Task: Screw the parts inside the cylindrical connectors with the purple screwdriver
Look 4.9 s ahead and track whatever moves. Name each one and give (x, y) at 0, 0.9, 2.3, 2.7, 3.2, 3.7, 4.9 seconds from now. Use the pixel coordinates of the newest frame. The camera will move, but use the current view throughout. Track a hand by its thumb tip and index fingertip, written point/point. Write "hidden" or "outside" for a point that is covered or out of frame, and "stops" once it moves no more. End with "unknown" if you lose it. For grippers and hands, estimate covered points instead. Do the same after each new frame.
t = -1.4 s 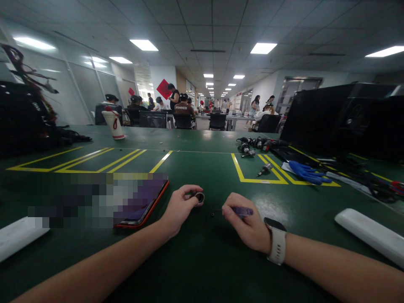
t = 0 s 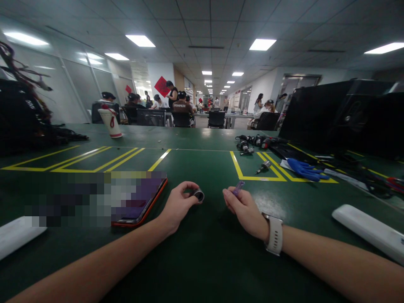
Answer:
purple screwdriver: (237, 190) (233, 203) (231, 200) (231, 200) (230, 199) (232, 198) (230, 202)
right hand: (223, 190)/(229, 206) (219, 203)/(217, 208) (216, 201)/(216, 210) (217, 199)/(217, 210) (217, 199)/(217, 208) (218, 197)/(218, 207) (218, 199)/(212, 203)

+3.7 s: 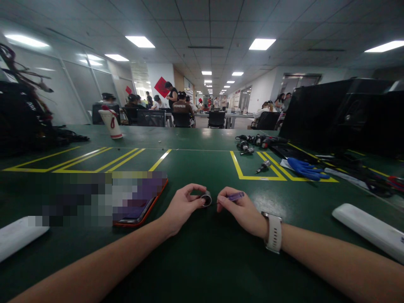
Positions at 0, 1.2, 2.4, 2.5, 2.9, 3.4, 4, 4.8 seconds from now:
purple screwdriver: (232, 198) (230, 201) (224, 207) (225, 208) (223, 208) (225, 208) (224, 212) (218, 224)
left hand: (208, 201)/(207, 190) (203, 196)/(203, 184) (202, 195)/(203, 187) (202, 195)/(203, 187) (202, 196)/(203, 187) (203, 195)/(204, 187) (203, 195)/(205, 187) (208, 206)/(208, 183)
right hand: (218, 197)/(218, 207) (218, 199)/(212, 202) (213, 207)/(207, 206) (212, 207)/(207, 208) (211, 208)/(207, 209) (212, 207)/(207, 208) (212, 211)/(206, 212) (208, 228)/(204, 222)

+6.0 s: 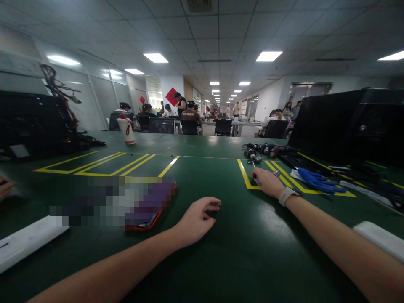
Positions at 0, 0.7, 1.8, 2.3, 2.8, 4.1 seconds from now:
purple screwdriver: (256, 173) (276, 173) (241, 165) (246, 166) hidden (264, 161)
cylindrical metal connector: (273, 176) (271, 177) (240, 217) (242, 214) (253, 230) hidden
left hand: (213, 222)/(222, 204) (218, 235)/(235, 225) (227, 222)/(228, 202) (220, 221)/(227, 208) (216, 222)/(232, 219) (215, 215)/(220, 215)
right hand: (251, 179)/(251, 176) (270, 174)/(273, 171) (232, 170)/(232, 167) (242, 168)/(243, 164) unknown

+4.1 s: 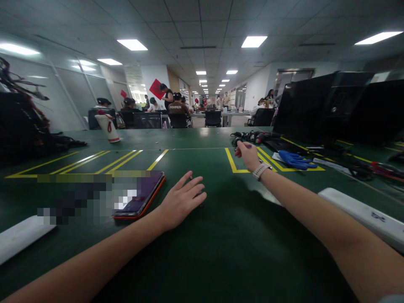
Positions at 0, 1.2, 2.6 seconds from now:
purple screwdriver: (245, 146) (222, 186) (214, 223)
left hand: (200, 198)/(205, 198) (186, 207)/(194, 187) (190, 201)/(194, 191)
right hand: (235, 144)/(235, 148) (211, 193)/(211, 198) (202, 220)/(197, 223)

